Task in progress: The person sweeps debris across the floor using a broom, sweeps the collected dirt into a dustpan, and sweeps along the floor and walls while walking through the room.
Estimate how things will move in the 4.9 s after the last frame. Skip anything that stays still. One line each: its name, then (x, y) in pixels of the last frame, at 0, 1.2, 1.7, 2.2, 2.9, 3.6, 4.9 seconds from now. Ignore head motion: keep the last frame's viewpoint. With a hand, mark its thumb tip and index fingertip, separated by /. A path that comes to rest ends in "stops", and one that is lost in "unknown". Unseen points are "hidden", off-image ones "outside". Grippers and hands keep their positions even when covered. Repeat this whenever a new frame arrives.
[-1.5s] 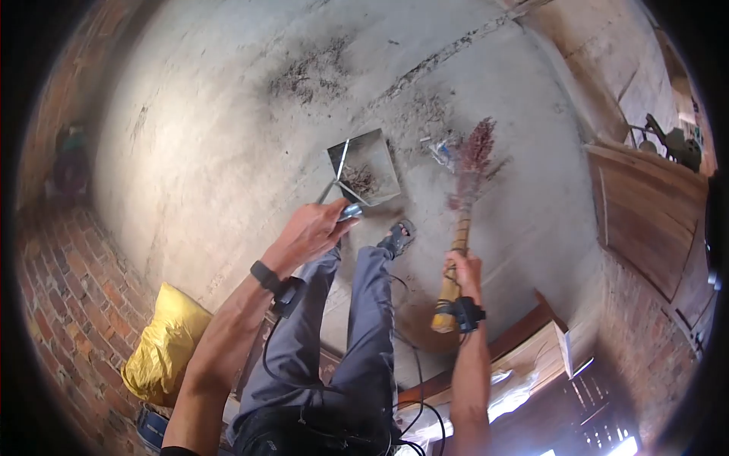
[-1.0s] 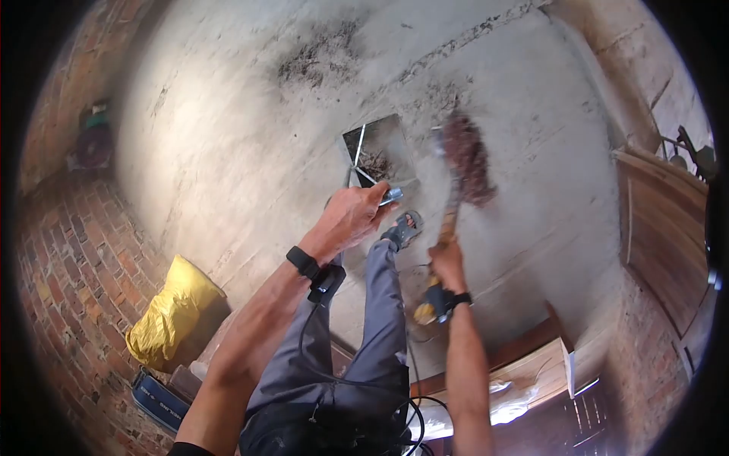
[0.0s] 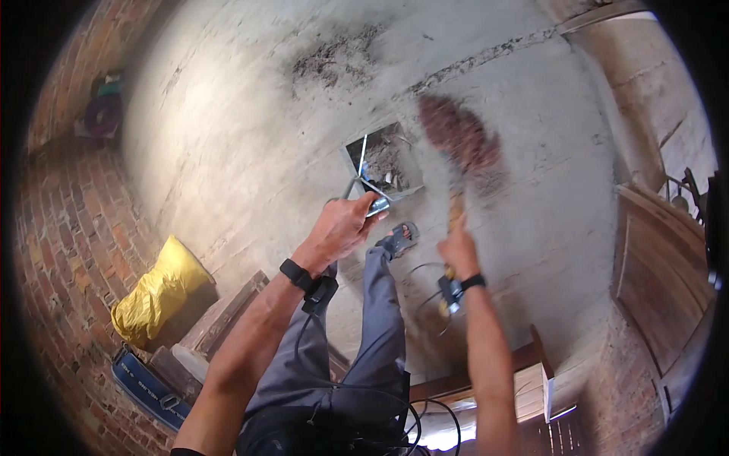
straw broom with yellow handle: (457, 185) (447, 250) (453, 229) (401, 234) (286, 150) (283, 143) (376, 160)
long-handled metal dustpan: (383, 164) (372, 175) (306, 147) (235, 145) (232, 149) (231, 149) (255, 145)
left hand: (383, 214)/(375, 208) (308, 210)/(306, 208) (211, 197)/(217, 198) (179, 193)/(183, 195) (183, 197)/(186, 199) (189, 201)/(192, 203) (204, 213)/(207, 216)
right hand: (444, 242)/(468, 213) (434, 330)/(457, 301) (418, 246)/(421, 248) (368, 265)/(375, 264) (253, 204)/(268, 194) (253, 192)/(269, 182) (338, 227)/(356, 208)

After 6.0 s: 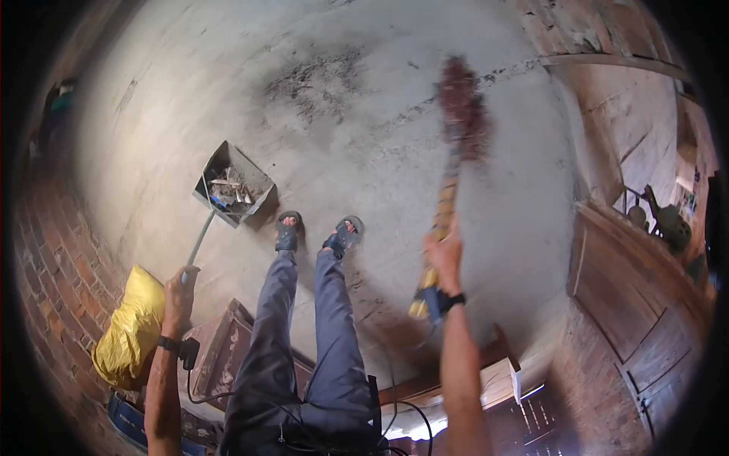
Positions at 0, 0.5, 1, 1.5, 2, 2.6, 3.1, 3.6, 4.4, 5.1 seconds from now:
straw broom with yellow handle: (452, 171) (361, 193) (350, 201) (346, 235) (268, 225) (248, 208) (433, 252) (406, 133) (390, 121) (413, 105)
long-handled metal dustpan: (233, 185) (223, 188) (205, 197) (179, 207) (185, 205) (197, 196) (212, 189) (231, 191) (263, 219) (254, 215)
left hand: (191, 273)/(193, 271) (186, 274)/(188, 268) (190, 287)/(193, 278) (172, 270)/(173, 261) (168, 262)/(170, 257) (166, 259)/(168, 255) (168, 262)/(171, 258) (182, 274)/(184, 277) (211, 322)/(215, 323) (214, 317)/(220, 318)
right hand: (427, 237)/(453, 215) (362, 271)/(388, 238) (327, 246)/(338, 234) (326, 271)/(335, 263) (256, 281)/(267, 267) (230, 256)/(238, 243) (424, 254)/(423, 258) (385, 194)/(392, 181) (394, 197)/(409, 164) (421, 192)/(443, 155)

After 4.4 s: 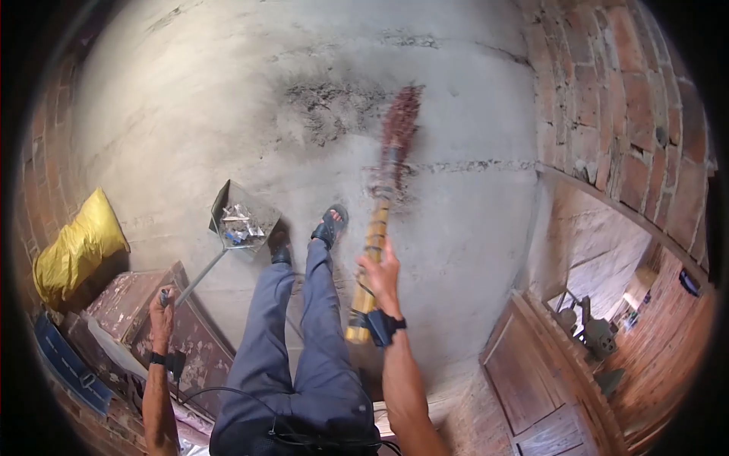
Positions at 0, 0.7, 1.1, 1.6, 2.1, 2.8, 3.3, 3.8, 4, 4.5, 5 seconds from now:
straw broom with yellow handle: (383, 194) (407, 187) (472, 225) (478, 231) (354, 217) (309, 205) (438, 136) (317, 153) (332, 118) (302, 147) (284, 124)
long-handled metal dustpan: (244, 219) (238, 213) (248, 211) (247, 209) (238, 213) (213, 222) (215, 212) (208, 207) (200, 210) (184, 220) (177, 234)
left hand: (171, 293)/(173, 294) (175, 290)/(179, 291) (178, 281)/(180, 283) (184, 275)/(184, 275) (185, 268)/(187, 268) (186, 268)/(187, 270) (183, 272)/(186, 269) (185, 272)/(186, 265) (183, 277)/(185, 266) (184, 285)/(184, 273) (185, 288)/(184, 277)
right hand: (361, 256)/(383, 232) (383, 260)/(411, 235) (449, 245)/(451, 248) (450, 259)/(453, 259) (330, 287)/(342, 271) (296, 255)/(298, 257) (425, 152)/(427, 158) (319, 220)/(329, 204) (338, 185)/(346, 170) (326, 211)/(342, 185) (314, 161)/(318, 142)

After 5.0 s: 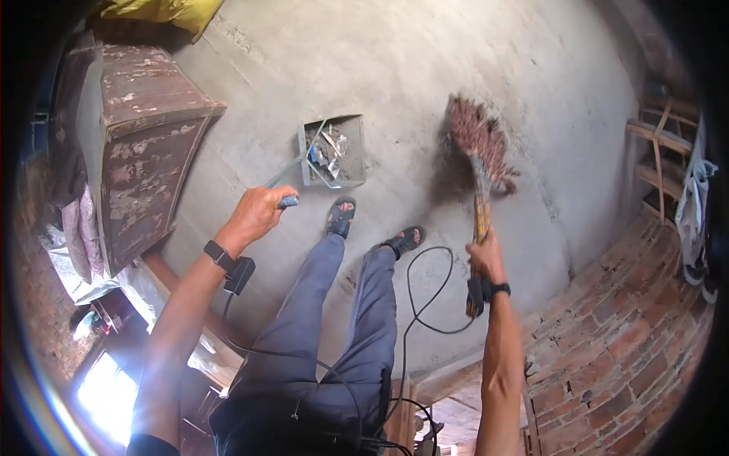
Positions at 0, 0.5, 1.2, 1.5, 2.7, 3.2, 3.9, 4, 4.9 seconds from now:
straw broom with yellow handle: (482, 196) (371, 144) (465, 232) (460, 170) (510, 238) (410, 215) (499, 277) (499, 281) (420, 223)
long-handled metal dustpan: (331, 153) (310, 167) (314, 206) (369, 191) (452, 190) (443, 180) (461, 194) (462, 193) (440, 159)
left hand: (278, 202)/(292, 195) (242, 238)/(254, 227) (244, 264)/(248, 256) (283, 251)/(287, 244) (416, 221)/(430, 215) (425, 229)/(443, 217) (420, 217)/(431, 213) (416, 217)/(434, 210) (409, 193)/(422, 190)
right hand: (470, 244)/(482, 235) (378, 229)/(387, 198) (464, 287)/(470, 272) (452, 223)/(458, 204) (472, 275)/(480, 274) (374, 267)/(387, 264) (461, 324)/(468, 313) (462, 317)/(467, 311) (366, 286)/(376, 275)

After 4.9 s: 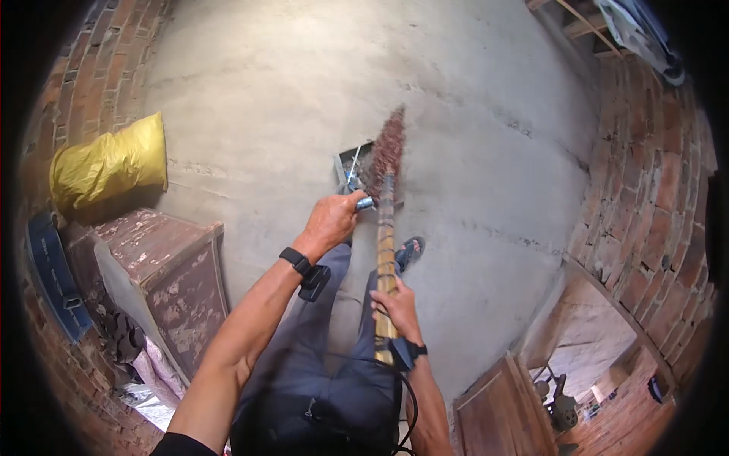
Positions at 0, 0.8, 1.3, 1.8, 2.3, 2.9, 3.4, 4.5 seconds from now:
straw broom with yellow handle: (386, 222) (398, 214) (435, 253) (348, 232) (418, 231) (381, 249) (460, 274) (428, 209)
long-handled metal dustpan: (360, 171) (332, 154) (321, 155) (325, 157) (324, 160) (316, 160) (315, 157) (329, 148)
left hand: (355, 208)/(363, 201) (328, 179)/(334, 173) (309, 187)/(320, 179) (318, 195)/(330, 189) (311, 192)/(323, 186) (265, 194)/(273, 185) (216, 192)/(220, 190) (248, 185)/(243, 197)
right hand: (373, 292)/(379, 280) (378, 257)/(402, 239) (408, 300)/(427, 287) (317, 273)/(331, 265) (390, 266)/(413, 255) (372, 315)/(387, 291) (445, 301)/(445, 300) (397, 234)/(399, 239)

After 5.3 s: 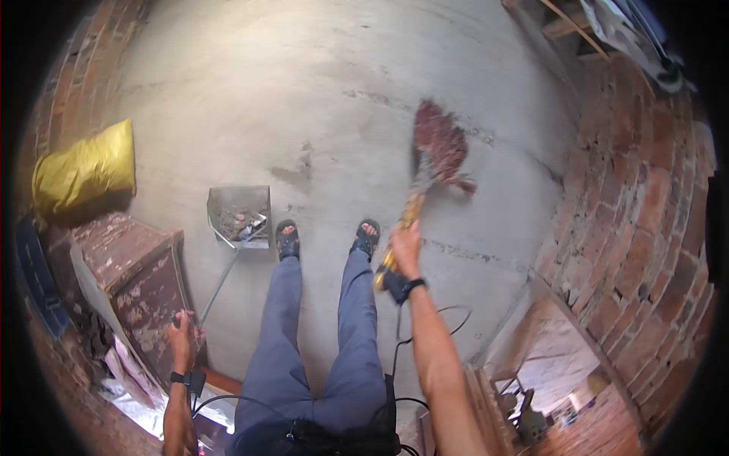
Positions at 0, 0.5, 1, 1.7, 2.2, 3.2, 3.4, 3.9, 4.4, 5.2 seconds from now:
straw broom with yellow handle: (419, 190) (431, 148) (339, 223) (328, 226) (380, 144) (191, 165) (189, 180) (219, 239) (252, 232) (284, 271)
long-handled metal dustpan: (240, 217) (265, 256) (267, 285) (279, 300) (301, 295) (282, 313) (285, 312) (290, 322) (303, 321) (335, 323)
left hand: (183, 312)/(192, 317) (220, 356)/(230, 357) (250, 374)/(260, 374) (290, 389)/(301, 387) (327, 396)/(341, 390) (344, 381)/(359, 375) (352, 383)/(365, 372) (360, 391)/(371, 377) (369, 366)/(380, 354) (402, 337)/(414, 322)
right hand: (396, 228)/(405, 224) (420, 191)/(430, 180) (351, 277)/(361, 257) (347, 272)/(354, 265) (384, 165)/(391, 171) (215, 158)/(219, 152) (207, 171)/(209, 166) (224, 215)/(221, 202) (250, 201)/(241, 204) (259, 236)/(262, 249)

